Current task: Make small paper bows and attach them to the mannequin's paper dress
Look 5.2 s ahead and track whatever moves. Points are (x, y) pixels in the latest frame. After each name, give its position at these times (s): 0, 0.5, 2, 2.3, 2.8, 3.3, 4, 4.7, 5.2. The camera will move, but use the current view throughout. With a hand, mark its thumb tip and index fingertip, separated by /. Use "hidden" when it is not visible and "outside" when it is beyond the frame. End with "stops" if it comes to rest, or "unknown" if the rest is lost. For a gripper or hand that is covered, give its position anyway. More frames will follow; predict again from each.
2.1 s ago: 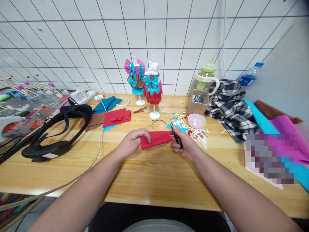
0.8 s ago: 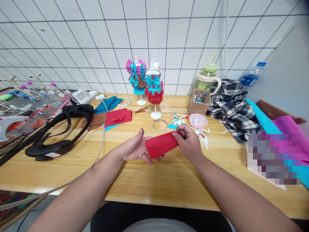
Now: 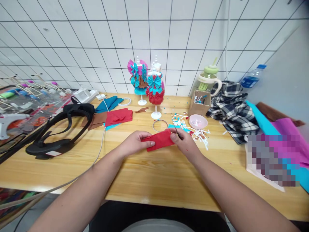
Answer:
long red paper strip: (159, 140) (157, 144) (154, 134) (151, 132) (155, 134) stops
black thread snips: (178, 133) (173, 139) (177, 129) (162, 141) stops
left hand: (156, 144)/(154, 146) (159, 151)/(161, 145) (157, 141)/(157, 141) (155, 139)/(154, 139) (158, 141)/(158, 141) stops
right hand: (169, 134)/(167, 133) (165, 139)/(164, 139) (171, 131)/(167, 135) (165, 140)/(164, 148) (162, 142)/(163, 150) stops

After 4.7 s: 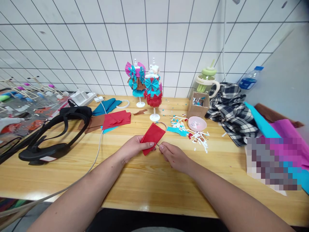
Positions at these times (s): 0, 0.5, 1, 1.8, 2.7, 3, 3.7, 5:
long red paper strip: (152, 138) (153, 138) (154, 139) (155, 140) (156, 140) (156, 141) (157, 142) (156, 143)
right hand: (160, 145)/(163, 155) (160, 145)/(163, 155) (160, 146)/(163, 155) (159, 146)/(162, 154) (160, 145)/(162, 154) (159, 145)/(160, 153) (159, 146)/(161, 154) (159, 146)/(156, 152)

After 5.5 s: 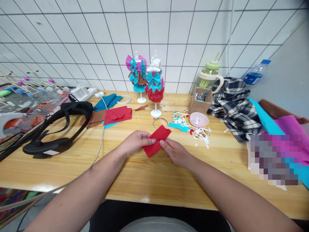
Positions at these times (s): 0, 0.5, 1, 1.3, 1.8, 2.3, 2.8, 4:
long red paper strip: (156, 142) (156, 143) (157, 143) (157, 142) (158, 145) (158, 146) (147, 134) (155, 150)
black thread snips: (160, 141) (160, 141) (160, 140) (160, 140) (161, 139) (161, 140) (164, 136) (162, 139)
left hand: (157, 141)/(156, 143) (159, 143)/(156, 144) (157, 138)/(157, 140) (157, 138)/(157, 140) (159, 140)/(159, 142) (160, 140)/(160, 142) (151, 130)/(149, 133) (161, 142)/(161, 141)
right hand: (160, 141)/(157, 147) (160, 141)/(157, 147) (161, 140)/(158, 146) (161, 140)/(159, 147) (161, 140)/(158, 145) (161, 140)/(158, 146) (165, 139)/(167, 144) (164, 138)/(166, 149)

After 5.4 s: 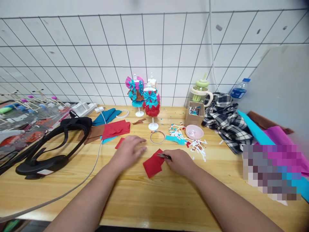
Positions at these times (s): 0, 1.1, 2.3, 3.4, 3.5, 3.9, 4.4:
black thread snips: (165, 157) (176, 138) (184, 150) stops
thin white tape roll: (157, 137) (157, 137) (158, 144) (159, 146) (158, 146) (154, 142) (150, 145)
left hand: (146, 149)/(146, 142) (155, 176)/(160, 161) (154, 153)/(157, 151) (152, 152)/(153, 151) (151, 151)/(152, 150) (152, 151)/(153, 145) (154, 156)/(159, 154)
right hand: (166, 158)/(162, 158) (177, 142)/(176, 137) (163, 150)/(159, 149) (164, 147)/(160, 143) (165, 147)/(160, 147) (182, 142)/(173, 132) (163, 151)/(162, 139)

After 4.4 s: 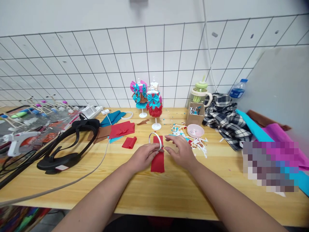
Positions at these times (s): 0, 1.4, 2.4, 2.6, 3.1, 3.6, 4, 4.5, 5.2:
thin white tape roll: (155, 142) (156, 144) (155, 141) (142, 133) (135, 139) stops
short piece of white tape: hidden hidden (159, 147) (159, 151) (163, 147) (164, 149) (162, 141) (162, 142) (160, 144)
left hand: (158, 152)/(163, 150) (160, 153)/(166, 149) (154, 144)/(155, 148) (142, 136)/(144, 139) (152, 141)/(158, 145) (161, 149)/(162, 152) (158, 149)/(162, 144) (161, 149)/(166, 146) (158, 146)/(161, 148)
right hand: (166, 147)/(165, 137) (166, 148)/(165, 140) (165, 150)/(164, 153) (166, 151)/(165, 154) (168, 146)/(169, 148) (169, 146)/(169, 146) (165, 148)/(162, 145) (166, 148)/(162, 147) (163, 151)/(157, 147)

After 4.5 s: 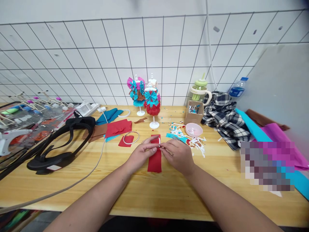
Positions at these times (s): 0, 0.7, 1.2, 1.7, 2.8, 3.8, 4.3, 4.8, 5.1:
short piece of white tape: (159, 142) (157, 144) (157, 146) (159, 148) (156, 146) (159, 146) stops
left hand: (158, 149)/(163, 145) (155, 146)/(158, 148) (157, 147)/(160, 150) (158, 151)/(161, 152) (151, 145)/(151, 146) (158, 147)/(159, 148) (159, 148)/(160, 152) (158, 149)/(159, 152) (156, 147)/(157, 150)
right hand: (163, 148)/(160, 147) (160, 151)/(154, 147) (160, 150)/(157, 146) (162, 149)/(161, 149) (175, 138)/(173, 137) (160, 148)/(158, 145) (159, 150)/(161, 150) (168, 149)/(164, 145) (165, 151)/(159, 141)

